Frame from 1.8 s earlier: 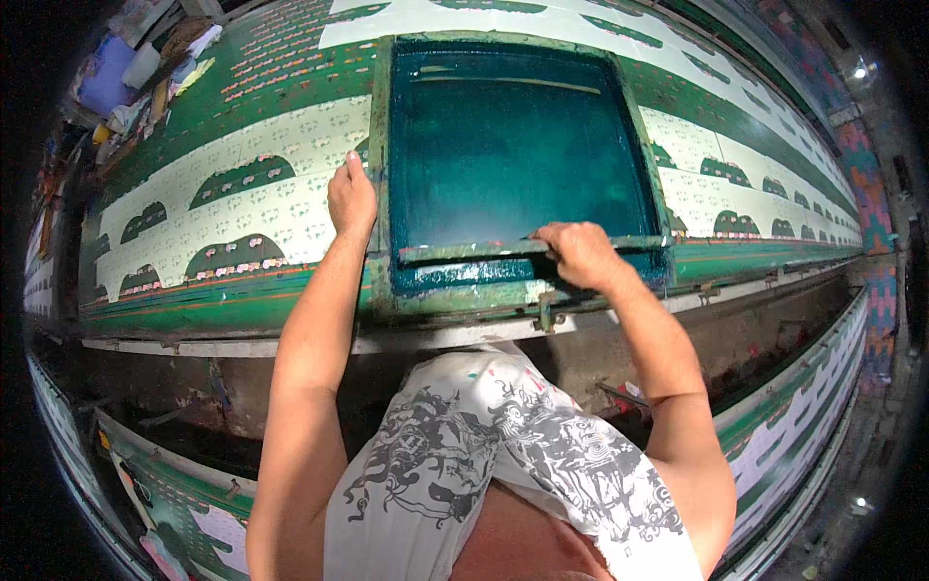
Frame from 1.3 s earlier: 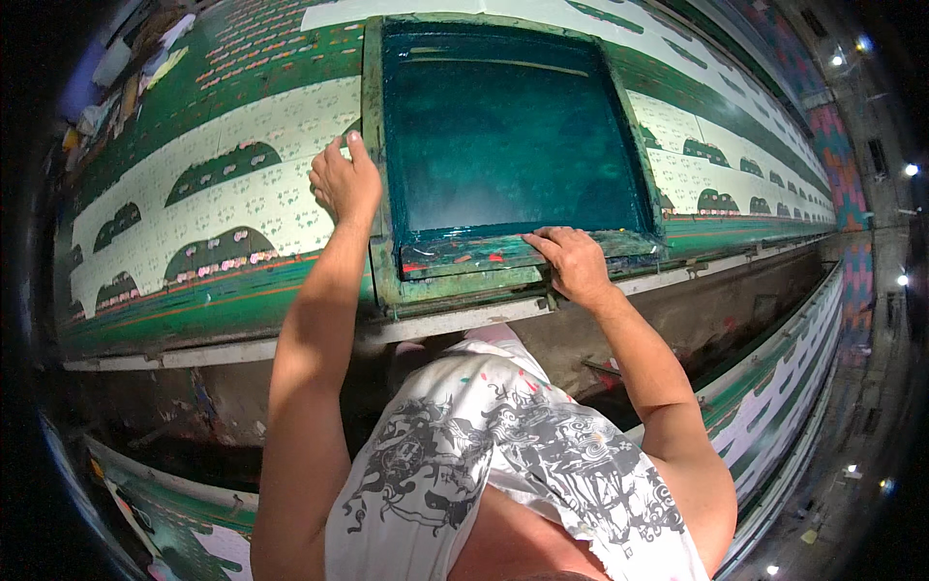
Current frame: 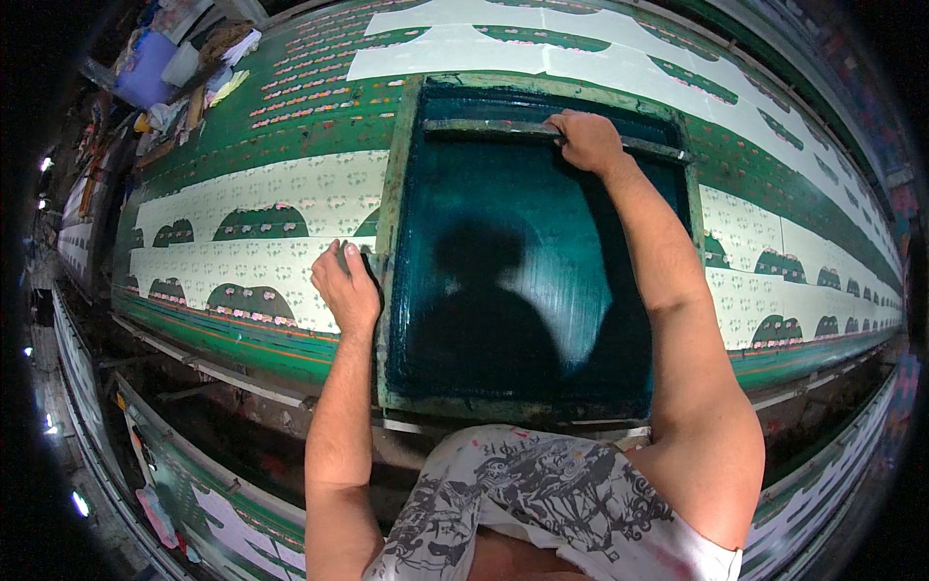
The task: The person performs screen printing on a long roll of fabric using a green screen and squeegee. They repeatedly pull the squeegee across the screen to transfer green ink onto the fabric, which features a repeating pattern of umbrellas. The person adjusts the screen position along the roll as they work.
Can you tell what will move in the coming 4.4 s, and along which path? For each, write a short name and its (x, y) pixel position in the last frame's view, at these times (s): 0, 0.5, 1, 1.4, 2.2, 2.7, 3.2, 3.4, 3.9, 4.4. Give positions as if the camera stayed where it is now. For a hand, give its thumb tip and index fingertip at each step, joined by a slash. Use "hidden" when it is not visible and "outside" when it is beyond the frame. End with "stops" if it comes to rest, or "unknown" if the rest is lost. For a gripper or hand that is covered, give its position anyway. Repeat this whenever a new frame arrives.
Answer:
green screen printing frame: (540, 240) (543, 251) (551, 255) (552, 251) (570, 246) (546, 234) (549, 244) (548, 245) (539, 242) (536, 242)
paint-stained squeegee: (557, 134) (554, 215) (547, 371) (542, 386) (571, 392) (556, 388) (550, 350) (572, 314) (696, 257) (674, 256)
left hand: (352, 250)/(335, 243) (359, 238)/(345, 230) (368, 225)/(355, 216) (365, 222)/(351, 215) (336, 236)/(328, 246) (347, 227)/(346, 239) (367, 226)/(365, 224) stops
right hand: (565, 140)/(550, 126) (565, 222)/(551, 206) (550, 376)/(541, 357) (521, 404)/(531, 369) (676, 338)/(691, 307) (579, 402)/(563, 381) (576, 363)/(574, 346) (589, 333)/(588, 311) (682, 258)/(691, 254) (666, 259)/(674, 252)

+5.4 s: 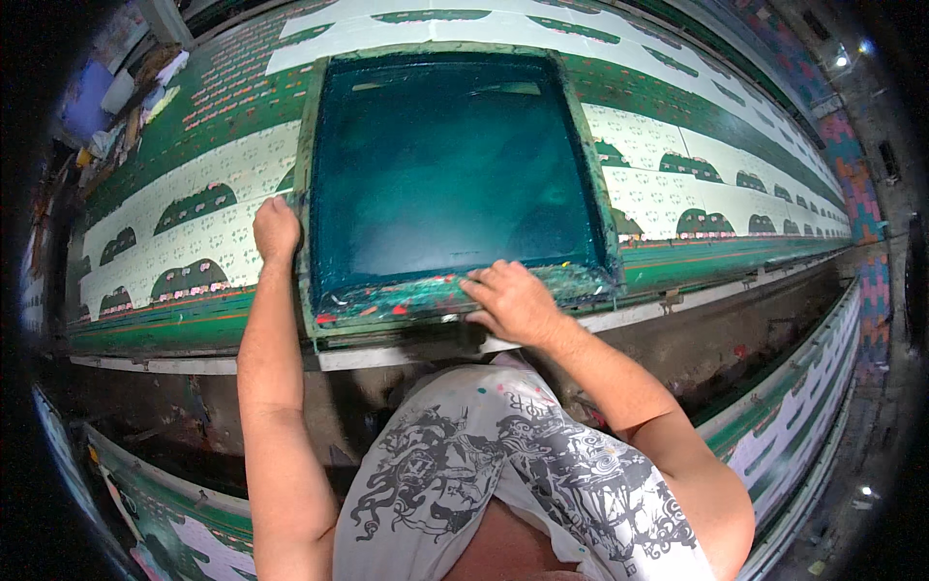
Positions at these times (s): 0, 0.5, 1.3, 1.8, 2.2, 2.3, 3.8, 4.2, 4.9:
green screen printing frame: (453, 177) (465, 168) (463, 161) (563, 151) (680, 181) (691, 188) (703, 196) (717, 203) (710, 196)
paint-stained squeegee: (464, 296) (480, 293) (480, 293) (480, 293) (480, 293) (480, 293) (737, 261) (732, 261) (719, 222)
left hand: (279, 195)/(278, 203) (261, 201)/(255, 225) (256, 197)/(263, 232) (287, 147)/(321, 181) (508, 132)/(518, 167) (548, 143)/(534, 173) (650, 181)/(631, 210) (662, 180)/(643, 192) (653, 185)/(627, 182)
right hand: (476, 321)/(467, 286) (598, 215)/(604, 183) (628, 193)/(612, 186) (675, 166)/(665, 149) (741, 196)/(730, 182) (749, 202)/(739, 190) (743, 268)/(739, 257) (741, 263)/(733, 257) (724, 225)/(717, 213)

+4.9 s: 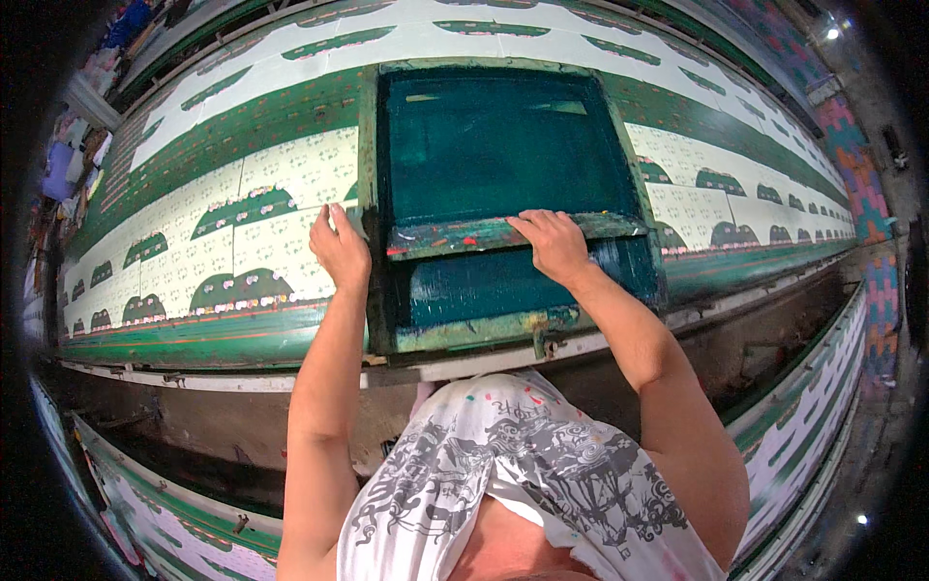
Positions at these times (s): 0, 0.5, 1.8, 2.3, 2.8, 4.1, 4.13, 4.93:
green screen printing frame: (508, 192) (503, 189) (507, 190) (513, 191) (503, 183) (542, 185) (539, 184) (710, 173)
paint-stained squeegee: (520, 232) (501, 124) (519, 174) (537, 290) (564, 298) (581, 306) stops
left hand: (336, 208)/(324, 207) (322, 223)/(309, 224) (328, 207)/(320, 209) (336, 195)/(327, 197) (322, 207)/(320, 221) (302, 206)/(314, 238) (300, 205)/(311, 237) (581, 137)/(565, 163)
right hand: (536, 235)/(514, 219) (505, 130)/(489, 117) (526, 177)/(508, 167) (548, 291)/(529, 277) (557, 311)/(555, 283) (673, 207)/(653, 194) (674, 205)/(654, 192) (773, 191)/(760, 181)

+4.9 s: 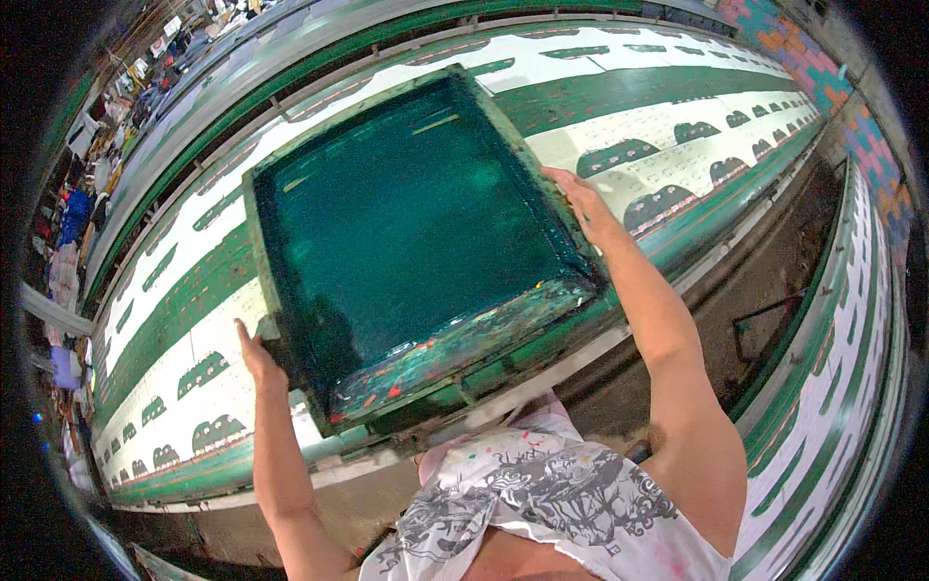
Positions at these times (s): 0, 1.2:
green screen printing frame: (409, 240) (531, 197)
left hand: (236, 320)/(271, 326) (370, 274)/(393, 301)
right hand: (560, 175)/(541, 171) (656, 182)/(646, 163)

